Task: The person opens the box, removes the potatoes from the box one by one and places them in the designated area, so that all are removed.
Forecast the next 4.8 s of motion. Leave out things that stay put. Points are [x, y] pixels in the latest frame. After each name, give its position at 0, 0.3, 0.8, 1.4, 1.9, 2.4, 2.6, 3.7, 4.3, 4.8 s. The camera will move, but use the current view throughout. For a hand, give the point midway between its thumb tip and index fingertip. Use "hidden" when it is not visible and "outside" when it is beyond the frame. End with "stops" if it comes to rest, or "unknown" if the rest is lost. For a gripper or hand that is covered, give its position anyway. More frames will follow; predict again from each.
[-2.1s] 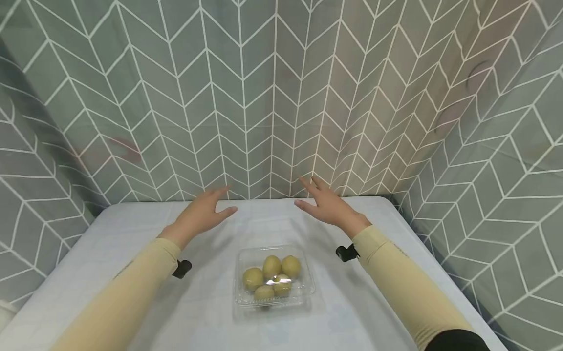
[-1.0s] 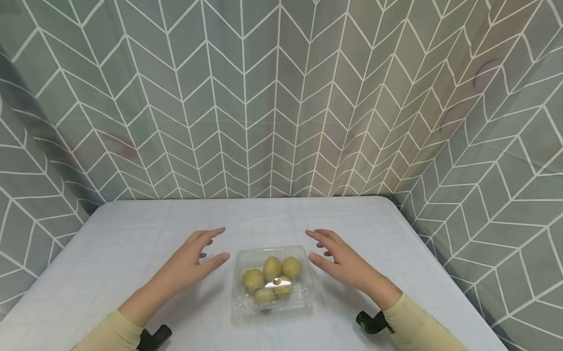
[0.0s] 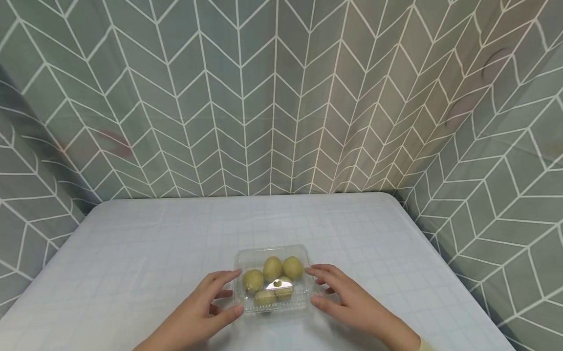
clear plastic clamshell box lid: [274, 276] [273, 276] [274, 275] [274, 275] [274, 274] [275, 275] [274, 274] [275, 249] [273, 228] [272, 219]
left hand: [240, 293] [241, 298] [243, 295] [243, 297] [244, 295] [241, 293] [241, 291] [237, 252] [238, 225] [236, 224]
right hand: [307, 288] [307, 291] [307, 293] [307, 292] [307, 291] [307, 289] [309, 286] [312, 248] [306, 214] [304, 217]

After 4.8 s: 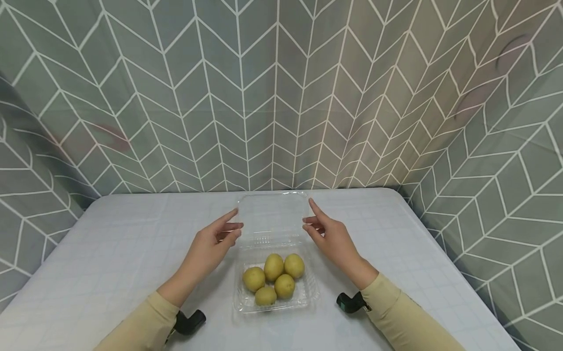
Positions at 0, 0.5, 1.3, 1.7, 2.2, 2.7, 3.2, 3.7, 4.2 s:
left hand: [236, 221] [236, 227] [237, 237] [236, 241] [237, 254] [238, 275] [242, 289] stops
right hand: [306, 214] [300, 222] [298, 233] [298, 233] [298, 233] [298, 233] [298, 233] [300, 231] [297, 242]

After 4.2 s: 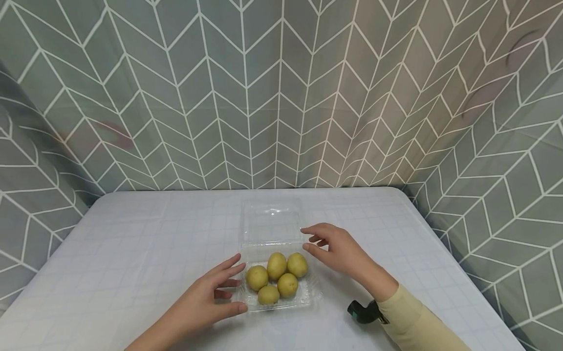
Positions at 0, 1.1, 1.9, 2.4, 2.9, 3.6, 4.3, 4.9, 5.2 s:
small yellow potato: [297, 265] [297, 266] [296, 266] [296, 264] [299, 258] [313, 237] [330, 227] [344, 226] [349, 226]
right hand: [301, 242] [291, 274] [296, 279] [291, 270] [293, 263] [308, 240] [326, 231] [341, 229] [346, 228]

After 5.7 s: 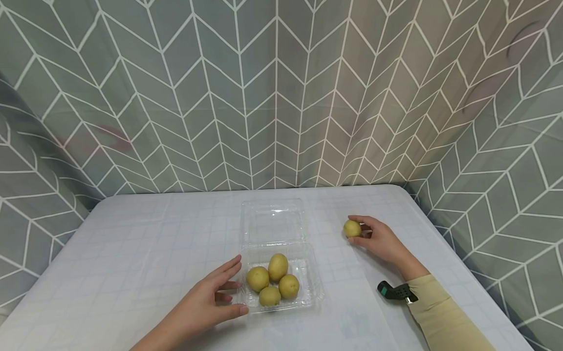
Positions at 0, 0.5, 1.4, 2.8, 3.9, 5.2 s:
right hand: [349, 230] [350, 230] [350, 230] [343, 216] [289, 253] [272, 272]

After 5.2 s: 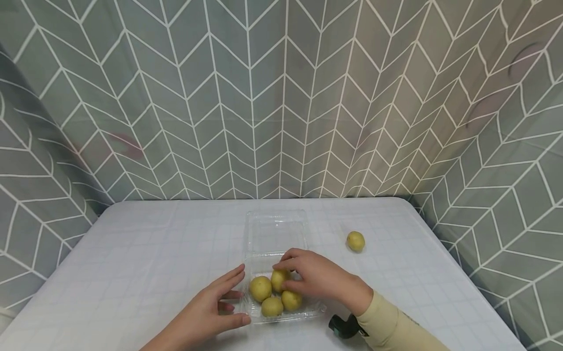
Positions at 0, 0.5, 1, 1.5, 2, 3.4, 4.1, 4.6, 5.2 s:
small yellow potato: [281, 279] [281, 279] [282, 278] [280, 274] [280, 275] [307, 256] [327, 248] [341, 244] [356, 238]
right hand: [276, 281] [275, 283] [274, 283] [274, 279] [272, 279] [302, 260] [322, 251] [337, 246] [352, 240]

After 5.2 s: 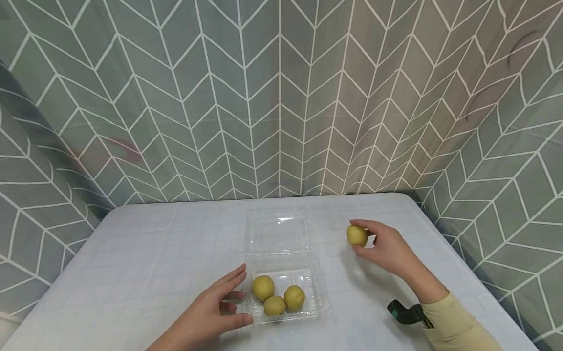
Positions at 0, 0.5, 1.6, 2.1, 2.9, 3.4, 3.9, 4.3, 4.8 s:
small yellow potato: [356, 235] [369, 233] [384, 231] stops
right hand: [353, 237] [365, 234] [381, 231] [382, 233] [383, 232] [382, 232] [381, 231] [382, 232] [385, 228]

